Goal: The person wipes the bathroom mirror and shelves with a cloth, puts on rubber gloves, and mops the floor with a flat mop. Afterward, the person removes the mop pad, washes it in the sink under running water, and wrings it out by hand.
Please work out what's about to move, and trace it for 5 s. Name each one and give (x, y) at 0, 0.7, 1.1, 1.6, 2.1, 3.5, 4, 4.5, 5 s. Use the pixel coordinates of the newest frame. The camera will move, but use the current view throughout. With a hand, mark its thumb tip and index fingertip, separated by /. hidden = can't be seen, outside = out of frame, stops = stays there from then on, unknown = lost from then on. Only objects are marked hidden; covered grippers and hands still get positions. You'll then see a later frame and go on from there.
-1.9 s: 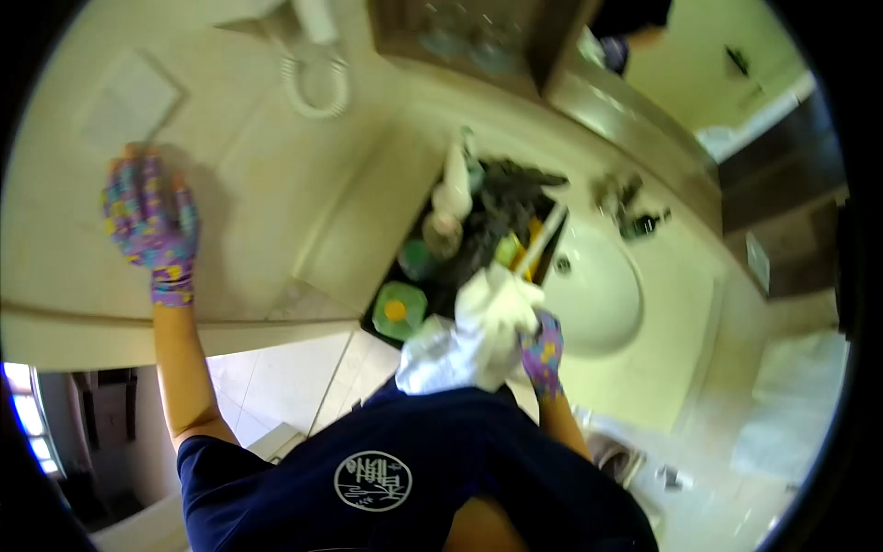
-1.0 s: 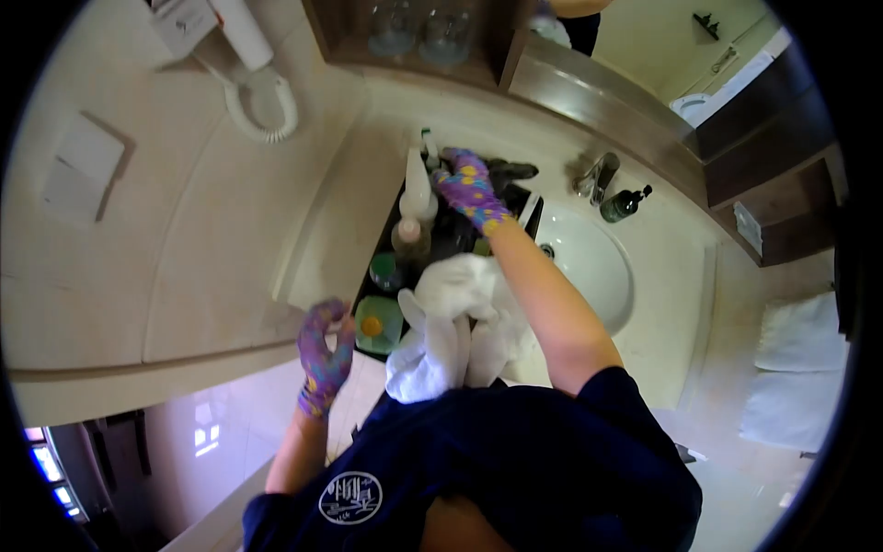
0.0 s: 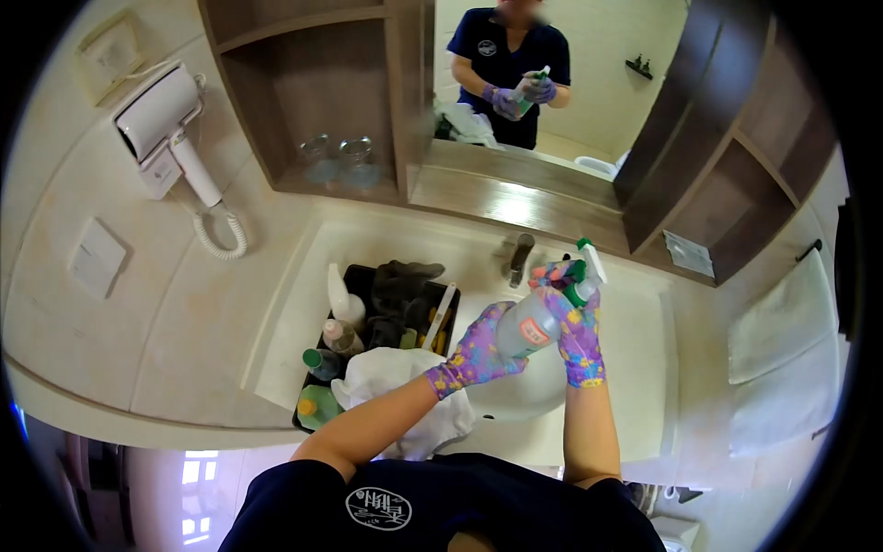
clear spray bottle with green and white trigger: (538, 317) (550, 229) (452, 241) (359, 262) (361, 278) stops
dark gray cloth: (403, 293) (403, 293) (403, 293) (403, 293) (413, 247) (462, 60) (470, 31) outside outside
left hand: (524, 364)/(510, 307) (300, 392)/(288, 370) (267, 437)/(259, 428) (265, 461)/(259, 452) (349, 326)/(334, 302) (412, 191)/(399, 185) (412, 190)/(399, 182) (410, 191)/(397, 184) (412, 198)/(401, 187)
right hand: (535, 298)/(551, 256) (572, 186)/(578, 181) (456, 199)/(465, 192) (347, 267)/(359, 249) (443, 257)/(442, 232) (457, 95)/(454, 71) (473, 61)/(472, 43) (523, 11)/outside outside

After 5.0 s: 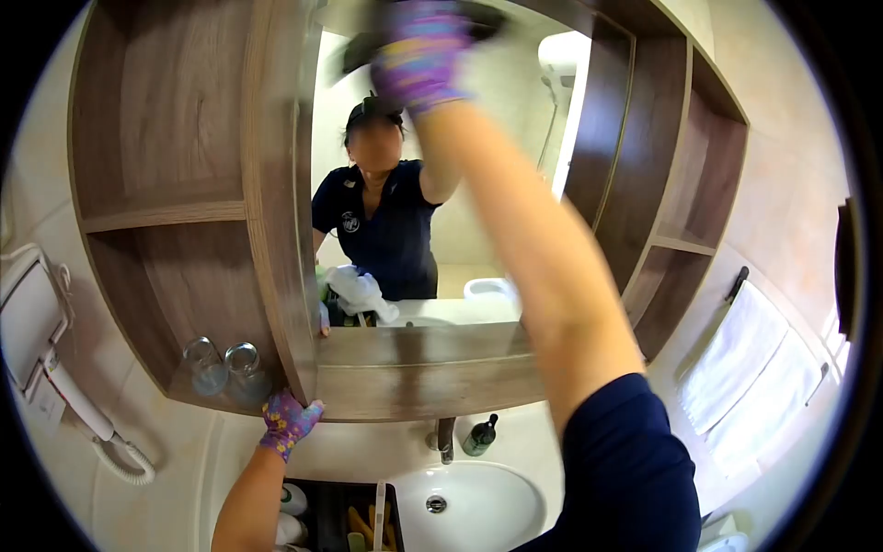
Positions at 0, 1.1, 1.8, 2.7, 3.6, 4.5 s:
dark gray cloth: (414, 30) (506, 337) (513, 332) (405, 203) (510, 330) (428, 440)
right hand: (424, 64)/(430, 44) (493, 350)/(508, 326) (525, 340)/(540, 316) (410, 196)/(416, 158) (519, 308)/(525, 291) (431, 423)/(437, 416)

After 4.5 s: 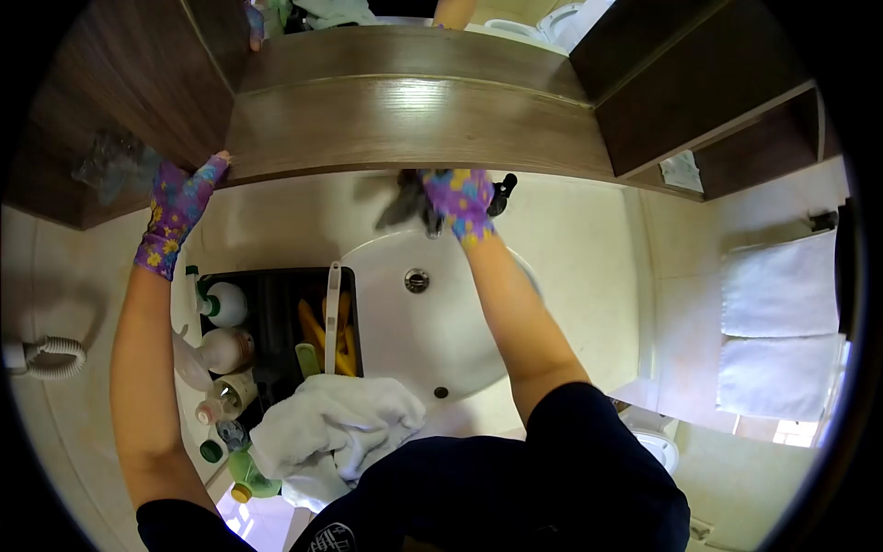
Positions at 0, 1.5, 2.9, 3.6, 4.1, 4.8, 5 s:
dark gray cloth: (413, 200) (423, 249) (173, 341) stops
white towel: (335, 435) (335, 435) (335, 435) (335, 435) (302, 461) (242, 428) (244, 428)
dark green pump bottle: (498, 197) (498, 197) (493, 203) (546, 209) stops
black cleaning supply caddy: (280, 352) (280, 352) (280, 352) (280, 352) (284, 375) (221, 348) (218, 359)
left hand: (224, 155)/(206, 140) (215, 154)/(204, 156) (219, 152)/(193, 157) (260, 450)/(249, 423) (275, 497)/(267, 496) (222, 467)/(220, 463) (244, 484)/(233, 473)
right hand: (419, 174)/(430, 164) (436, 212)/(448, 198) (502, 193)/(516, 183) (431, 366)/(432, 334) (319, 475)/(324, 436) (285, 433)/(288, 398) (295, 443)/(299, 426)

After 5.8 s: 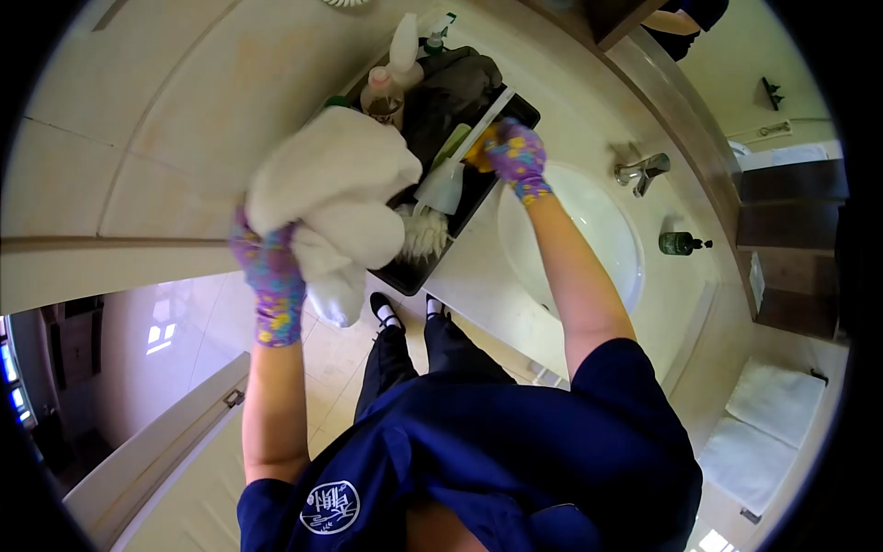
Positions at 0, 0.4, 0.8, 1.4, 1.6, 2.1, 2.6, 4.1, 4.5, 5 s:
white towel: (335, 193) (378, 155) (364, 166) (364, 166) (364, 166) hidden hidden hidden hidden hidden
yellow rubber glove: (486, 149) (546, 152) (391, 251) (110, 411) (88, 384) (78, 307) (68, 204) outside hidden hidden
left hand: (294, 214)/(268, 189) (450, 238)/(431, 179) (370, 335)/(359, 277) (98, 407)/(94, 391) (93, 388)/(79, 373) (66, 307)/(65, 299) (58, 210)/(59, 197) outside outside unknown
right hand: (488, 143)/(497, 134) (609, 157)/(599, 140) (421, 325)/(426, 305) (109, 363)/(103, 358) (80, 361)/(86, 357) (65, 299)/(71, 303) (69, 185)/(72, 188) outside outside outside

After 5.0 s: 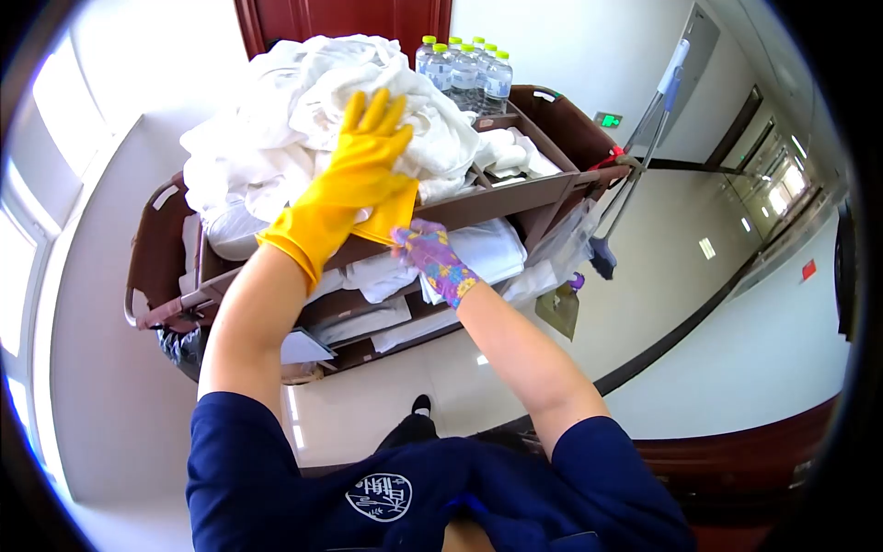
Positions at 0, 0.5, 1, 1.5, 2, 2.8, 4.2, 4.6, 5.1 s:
yellow rubber glove: (389, 211) (623, 150) (695, 332) (703, 357) (665, 385) (634, 386) hidden hidden hidden
flat mop with purple head: (628, 159) (628, 159) (628, 159) (628, 159) (628, 159) (628, 159) (628, 159) (616, 161) (608, 162)
left hand: (411, 166)/(419, 130) (422, 143)/(422, 112) (689, 326)/(681, 318) (696, 328)/(695, 327) (660, 399)/(666, 406) (593, 404)/(607, 403) (647, 192)/(650, 183) (617, 154)/(620, 146) (619, 165)/(621, 150)
right hand: (392, 224)/(398, 229) (719, 137)/(698, 121) (699, 299)/(691, 305) (711, 354)/(722, 345) (630, 372)/(636, 360) (635, 353)/(642, 342) (653, 221)/(650, 221) (623, 183)/(616, 177) (602, 162)/(596, 157)

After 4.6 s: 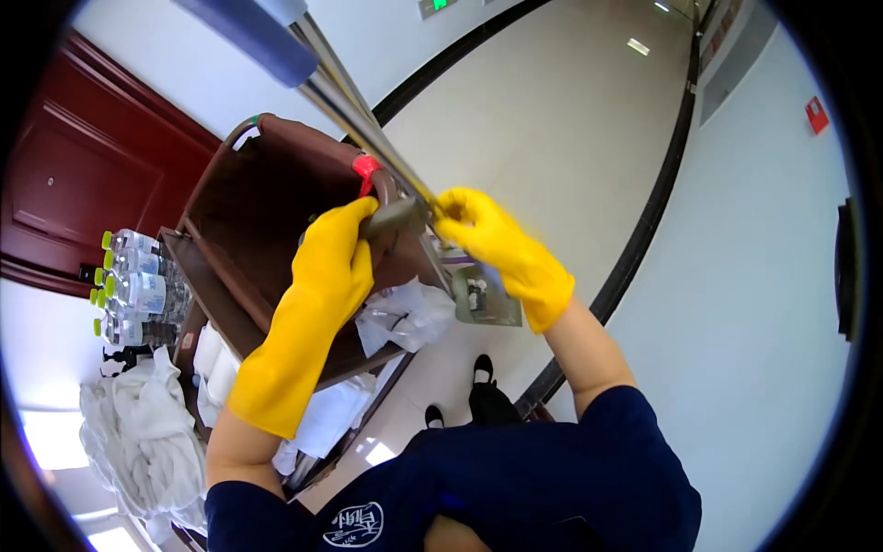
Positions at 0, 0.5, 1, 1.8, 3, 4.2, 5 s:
flat mop with purple head: (407, 193) (407, 165) (455, 119) (597, 528) outside hidden hidden
left hand: (368, 238)/(370, 203) (389, 250)/(378, 206) (386, 246)/(371, 205) (410, 235)/(382, 174) outside unknown
right hand: (441, 233)/(431, 211) (396, 193)/(385, 185) (514, 110)/(514, 101) outside/(623, 542) outside outside outside

